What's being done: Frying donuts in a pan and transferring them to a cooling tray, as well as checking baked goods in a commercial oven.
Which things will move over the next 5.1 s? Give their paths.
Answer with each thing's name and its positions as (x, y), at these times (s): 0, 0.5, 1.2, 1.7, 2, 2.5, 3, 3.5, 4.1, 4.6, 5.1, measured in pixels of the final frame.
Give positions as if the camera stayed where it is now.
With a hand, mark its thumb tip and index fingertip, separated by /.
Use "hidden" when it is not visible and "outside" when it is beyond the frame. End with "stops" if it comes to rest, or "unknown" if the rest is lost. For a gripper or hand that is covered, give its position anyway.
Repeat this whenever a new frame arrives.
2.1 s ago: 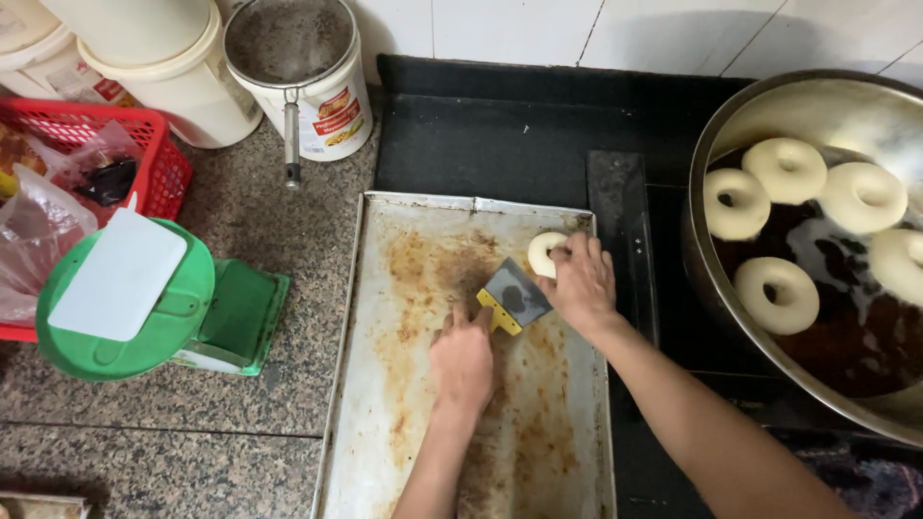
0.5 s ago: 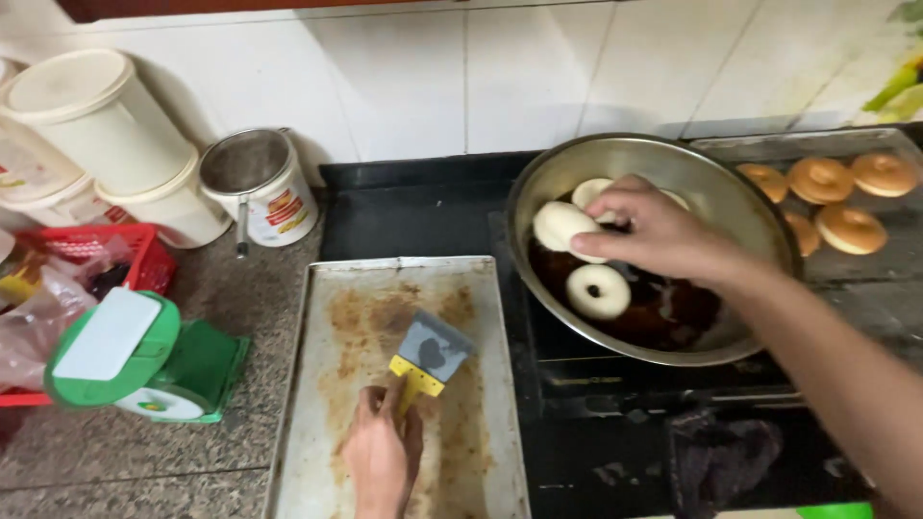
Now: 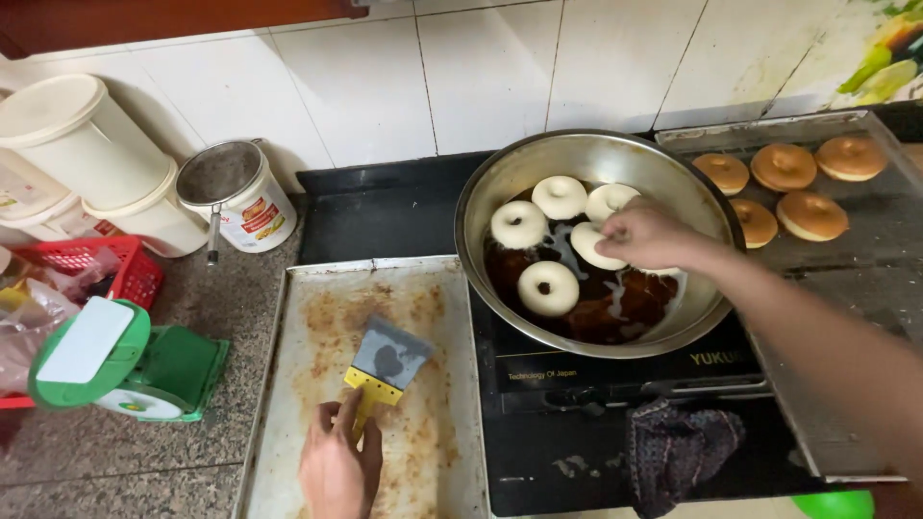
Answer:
yellow-handled scraper: (378, 378) (386, 396) (460, 474) (568, 466) (568, 457) stops
wooden chopstick: hidden hidden hidden (895, 432) (895, 432) (895, 432) outside outside (537, 223) (511, 217) (512, 207)
wooden chopstick: hidden hidden hidden (904, 431) (904, 431) (904, 431) outside outside (749, 154) (672, 148) (657, 158)
pale dough donut: (597, 244) (579, 244) (579, 252) stops
left hand: (367, 426)/(357, 394) (380, 451)/(367, 419) outside/(435, 483) (539, 497)/(551, 461) (539, 485)/(549, 452) outside outside outside (554, 240)/(548, 226) (519, 225)/(512, 216) (519, 202)/(515, 198)
right hand: (601, 250)/(631, 257) (592, 256)/(586, 241) (675, 235)/(685, 229) outside outside outside outside outside (816, 142)/(803, 131) (718, 134)/(703, 136) (697, 144)/(680, 144)

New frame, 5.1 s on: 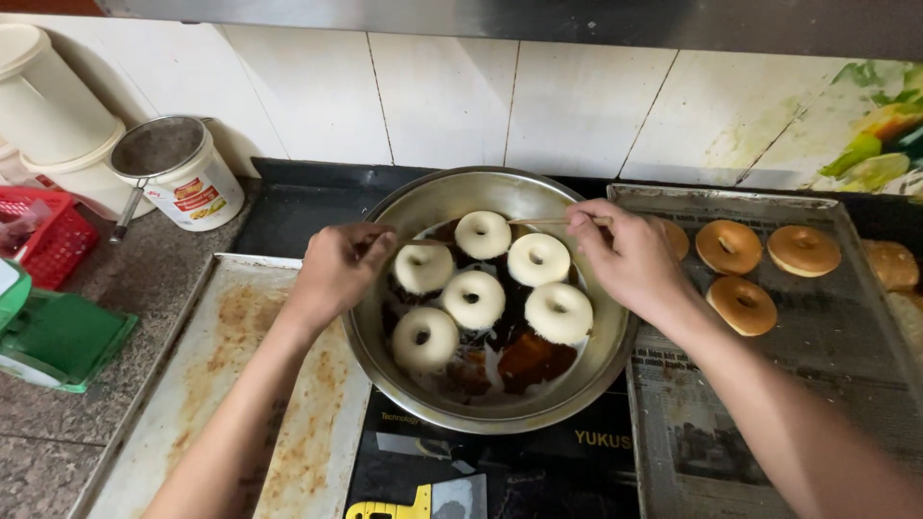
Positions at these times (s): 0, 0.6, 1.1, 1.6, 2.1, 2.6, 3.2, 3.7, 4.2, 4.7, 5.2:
wooden chopstick: (404, 242) (404, 223) (420, 235) (455, 263) (450, 235) (472, 250) (472, 289) (474, 279) (495, 299) (408, 303) (384, 287)
wooden chopstick: (560, 221) (540, 229) (586, 224) (620, 242) (588, 244) (609, 247) (666, 293) (637, 300) (667, 314) (586, 292) (572, 281)
pale dough donut: (483, 234) (478, 231) (459, 265) stops
pale dough donut: (538, 259) (538, 259) (538, 259) (538, 259) (522, 243) (512, 250) stops
left hand: (385, 244)/(391, 237) (366, 224)/(381, 219) (389, 239)/(395, 235) (439, 265)/(449, 256) (427, 239)/(437, 232) (454, 254)/(463, 248) (451, 293)/(455, 289) (452, 281)/(456, 294) (470, 299)/(490, 289) (369, 316)/(388, 307) (347, 303)/(362, 293)
right hand: (578, 219)/(566, 214) (557, 219)/(549, 230) (607, 214)/(591, 218) (655, 234)/(639, 243) (625, 228)/(609, 245) (654, 235)/(631, 241) (716, 297)/(696, 288) (683, 301)/(666, 293) (720, 309)/(689, 322) (632, 301)/(605, 295) (615, 285)/(590, 283)

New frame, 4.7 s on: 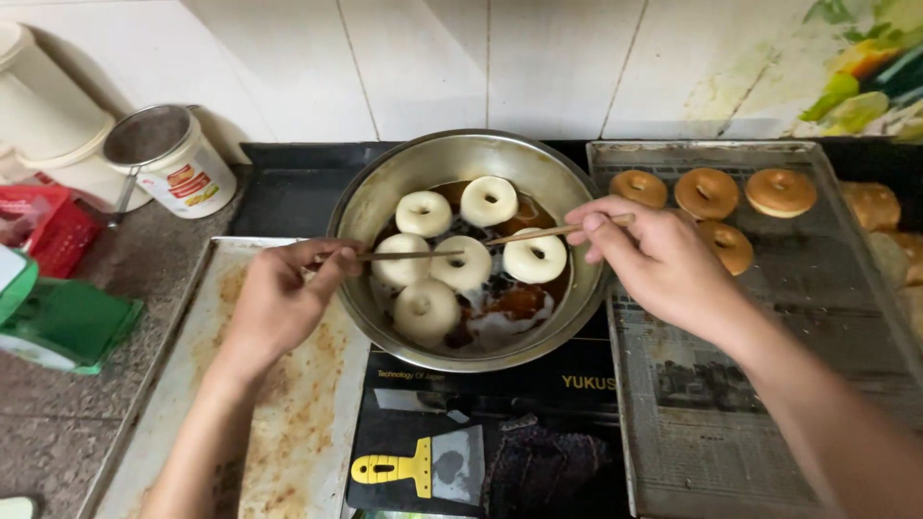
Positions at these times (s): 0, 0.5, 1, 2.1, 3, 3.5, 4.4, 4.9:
wooden chopstick: (389, 255) (364, 240) (383, 265) (364, 264) (351, 318) (358, 312) (339, 282) (322, 279)
wooden chopstick: (555, 231) (541, 223) (539, 229) (555, 241) (556, 282) (544, 284) (544, 243) (488, 245)
pale dough donut: (460, 262) (460, 262) (468, 249) (477, 246) stops
pale dough donut: (425, 310) (425, 310) (425, 310) (425, 310) (464, 311) (471, 308) (491, 314) (491, 314)
left hand: (347, 260)/(365, 252) (325, 249)/(341, 241) (359, 269)/(372, 259) (320, 271)/(330, 275) (319, 321)/(331, 314) (317, 315)/(325, 311) (297, 295)/(304, 286) (287, 296)/(294, 285)
right hand: (589, 225)/(566, 225) (574, 214)/(554, 217) (561, 224)/(543, 230) (595, 235)/(570, 230) (591, 282)/(569, 276) (568, 277)/(551, 278) (583, 239)/(558, 233) (515, 241)/(499, 235)

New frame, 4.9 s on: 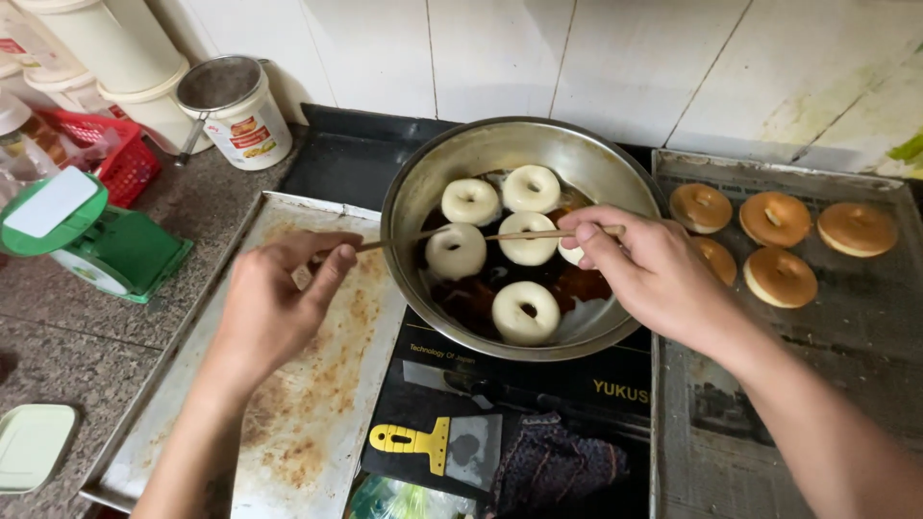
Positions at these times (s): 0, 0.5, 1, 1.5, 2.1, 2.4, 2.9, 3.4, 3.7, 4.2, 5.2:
wooden chopstick: (384, 242) (385, 262) (379, 251) (389, 264) (423, 201) (448, 202) (592, 282) (787, 511) (760, 509) outside hidden
wooden chopstick: (554, 234) (545, 240) (536, 241) (568, 249) (656, 187) (639, 198) (799, 321) (782, 484) (737, 478) outside hidden
pale dough donut: (456, 251) (468, 250) (461, 249) (456, 269) (456, 269) (456, 269) (456, 269) (456, 269) (456, 269) (456, 269) hidden
left hand: (349, 254)/(355, 244) (364, 265)/(369, 256) (342, 260)/(351, 246) (356, 266)/(368, 252) (415, 231)/(417, 204) (446, 243)/(447, 223) (571, 374)/(577, 337) outside outside outside unknown
right hand: (585, 233)/(566, 225) (578, 240)/(560, 237) (564, 234)/(542, 235) (601, 240)/(574, 243) (657, 197)/(644, 172) (663, 233)/(652, 211) (816, 395)/(815, 358) outside outside outside unknown

